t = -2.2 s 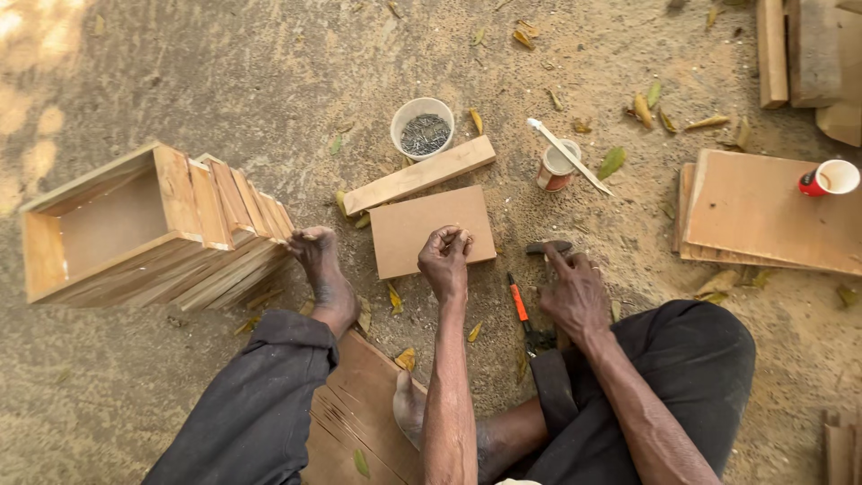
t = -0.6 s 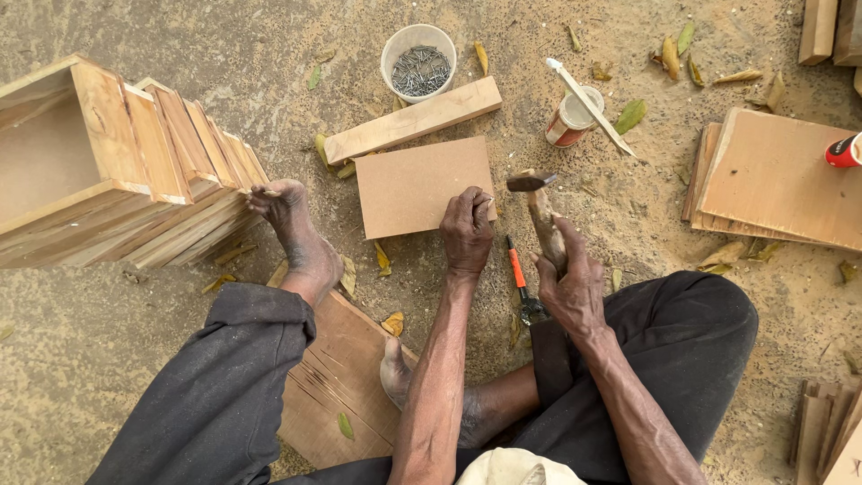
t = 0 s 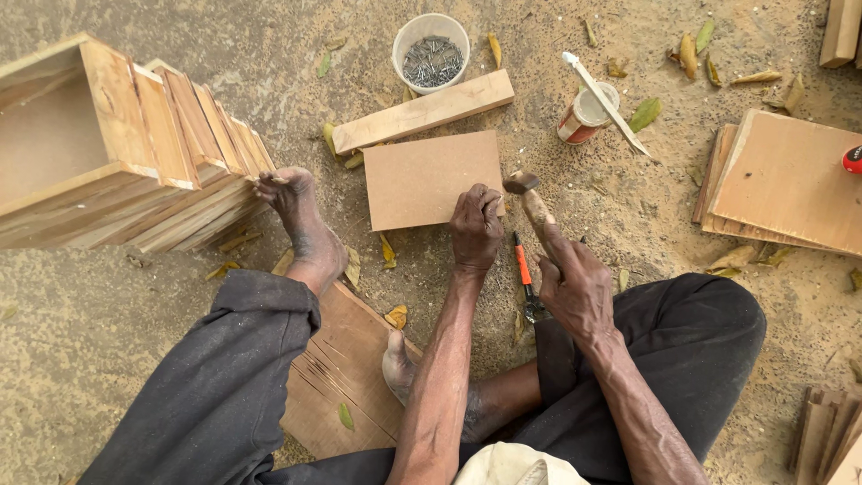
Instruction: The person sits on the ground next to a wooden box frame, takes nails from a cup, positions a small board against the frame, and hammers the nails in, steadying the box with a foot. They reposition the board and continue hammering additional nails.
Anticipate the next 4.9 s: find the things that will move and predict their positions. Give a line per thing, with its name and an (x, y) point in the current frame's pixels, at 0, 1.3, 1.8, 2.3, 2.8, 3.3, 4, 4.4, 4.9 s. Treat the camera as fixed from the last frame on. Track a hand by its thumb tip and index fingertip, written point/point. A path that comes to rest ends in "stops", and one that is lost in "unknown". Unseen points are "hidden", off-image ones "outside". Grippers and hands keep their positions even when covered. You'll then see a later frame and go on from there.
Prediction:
wooden-handled hammer: (537, 214) (527, 218) (536, 223) (528, 219) (523, 226) (541, 230) (525, 224) (537, 224) (576, 246)
left hand: (494, 198)/(490, 192) (485, 217)/(488, 202) (485, 216)/(489, 199) (483, 221)/(489, 203) (487, 216)/(488, 199) (482, 219)/(489, 201) (485, 218)/(486, 207) (485, 219)/(489, 210) (494, 223)/(488, 208)
right hand: (545, 257)/(549, 221) (548, 267)/(537, 231) (545, 261)/(547, 231) (546, 266)/(538, 227) (545, 273)/(533, 233) (549, 262)/(552, 233) (545, 270)/(536, 229) (547, 263)/(543, 226) (584, 282)/(594, 232)

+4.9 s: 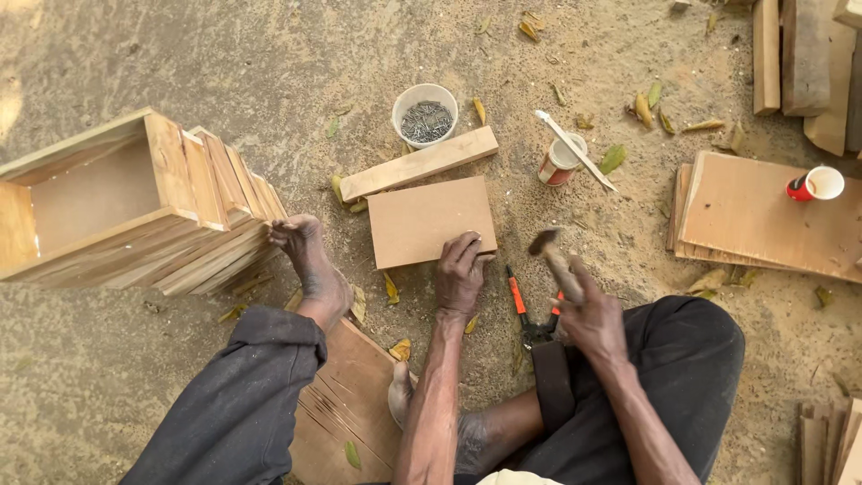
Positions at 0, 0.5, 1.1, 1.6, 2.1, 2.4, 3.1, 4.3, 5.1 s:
left hand: (487, 255)/(480, 243) (411, 221)/(385, 185) (413, 240)/(381, 230) (417, 256)/(396, 260) (429, 261)/(409, 262) (429, 265)/(414, 270) (426, 270)/(411, 269) (416, 123)/(427, 111) (420, 113)/(421, 114)
right hand: (571, 303)/(575, 258) (477, 311)/(489, 282) (448, 273)/(478, 245) (454, 250)/(475, 212) (486, 280)/(493, 264) (486, 280)/(493, 264) (485, 282)/(490, 268) (535, 266)/(541, 246) (521, 250)/(526, 229)

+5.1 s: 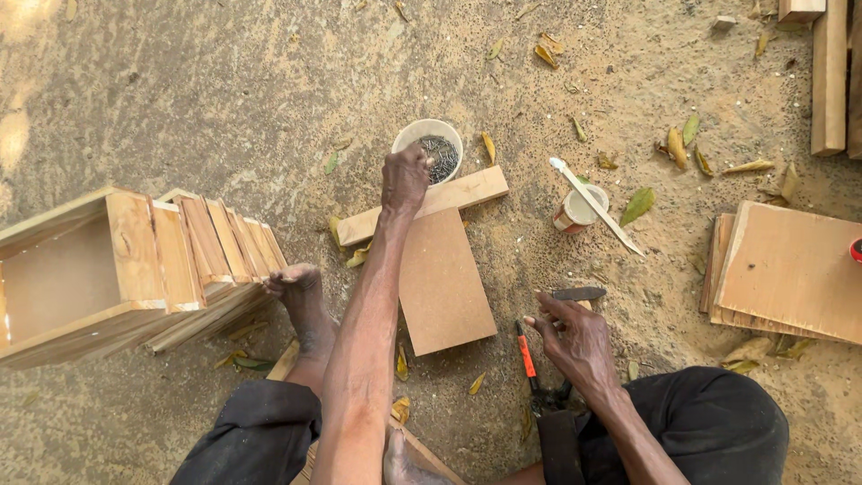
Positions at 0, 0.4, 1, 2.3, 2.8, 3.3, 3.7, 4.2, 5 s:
wooden-handled hammer: (585, 307) (585, 307) (585, 307) (593, 316) (562, 321) (525, 326) (530, 329) (535, 327) (538, 332)
left hand: (424, 156)/(425, 157) (416, 215)/(417, 223) (463, 309)/(462, 305) (483, 323)/(476, 312) (485, 324)/(476, 313) (485, 328)/(480, 322) (485, 327)/(480, 322) (496, 343)/(481, 320) (485, 334)/(485, 318)
right hand: (533, 319)/(540, 293) (527, 323)/(535, 299) (514, 339)/(504, 318) (569, 371)/(612, 325) (559, 387)/(584, 339) (549, 404)/(534, 365) (552, 403)/(539, 372) (548, 404)/(537, 380) (549, 392)/(538, 372)

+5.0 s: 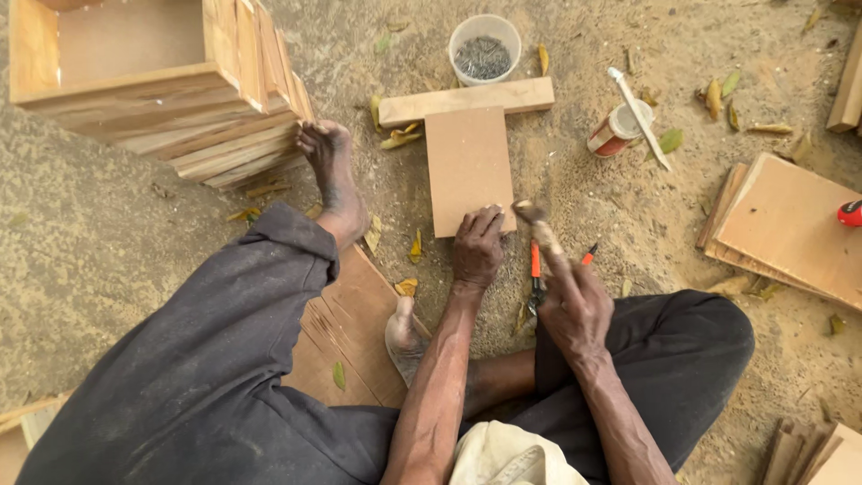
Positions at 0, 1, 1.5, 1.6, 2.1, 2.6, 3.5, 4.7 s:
wooden-handled hammer: (544, 237) (533, 242) (539, 243) (529, 241) (539, 244) (545, 238) (603, 247) (603, 247)
right hand: (556, 269)/(553, 245) (549, 278)/(540, 248) (546, 272)/(548, 249) (545, 281)/(540, 249) (547, 269)/(546, 252) (557, 275)/(554, 249) (523, 250)/(533, 213) (501, 219)/(497, 194)

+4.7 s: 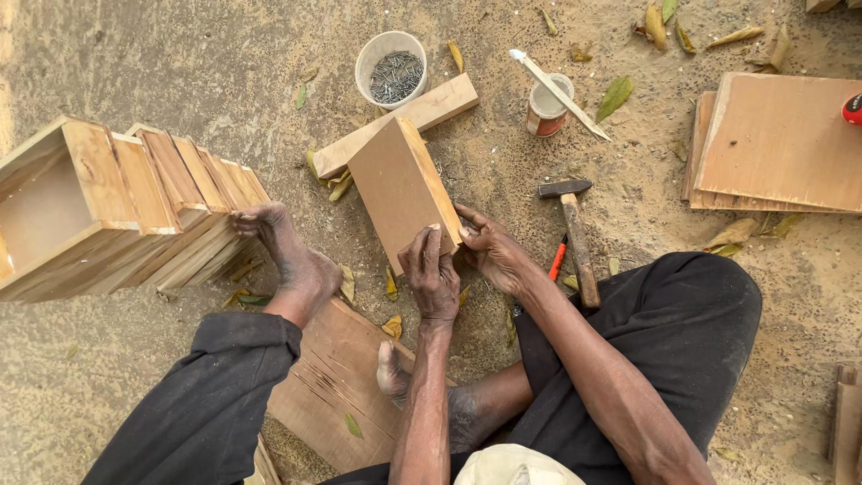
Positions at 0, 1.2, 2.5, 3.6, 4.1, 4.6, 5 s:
wooden-handled hammer: (576, 232) (576, 232) (576, 232) (555, 227) (501, 248) (491, 250) (501, 254)
left hand: (450, 248)/(438, 226) (439, 250)/(419, 229) (453, 247)/(447, 221) (456, 253)/(456, 229) stops
right hand: (461, 235)/(455, 207) (454, 247)/(451, 212) (474, 245)/(473, 213) (547, 264)/(563, 223) (516, 269)/(497, 246) (518, 280)/(495, 252) (514, 269)/(498, 252)

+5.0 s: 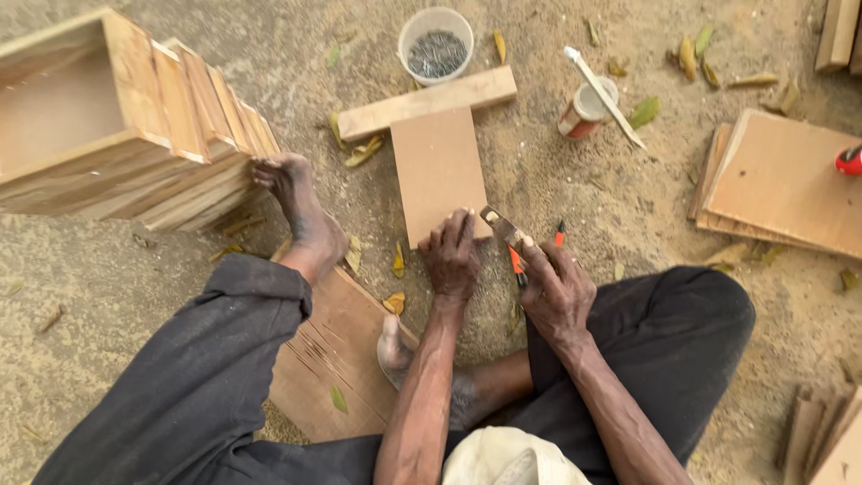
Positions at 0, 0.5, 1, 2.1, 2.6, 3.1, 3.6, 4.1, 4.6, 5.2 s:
wooden-handled hammer: (521, 242) (511, 238) (558, 207) (545, 173) (545, 173) (545, 173) (545, 173) (545, 173) (545, 173) (536, 179)
left hand: (468, 239)/(469, 215) (467, 241)/(469, 215) (462, 174)/(440, 144) (423, 66)/(437, 58) (433, 58)/(434, 64) (430, 57)/(445, 55) (439, 54)/(441, 53) (437, 73)/(444, 77) (457, 135)/(457, 126) (463, 133)/(462, 123)
right hand: (532, 259)/(523, 239) (532, 272)/(514, 238) (537, 228)/(563, 197) (523, 232)/(538, 188) (521, 230)/(536, 187) (518, 230)/(534, 186) (517, 228)/(533, 185) (519, 229)/(542, 182) (483, 175)/(516, 126) (525, 191)/(549, 147)

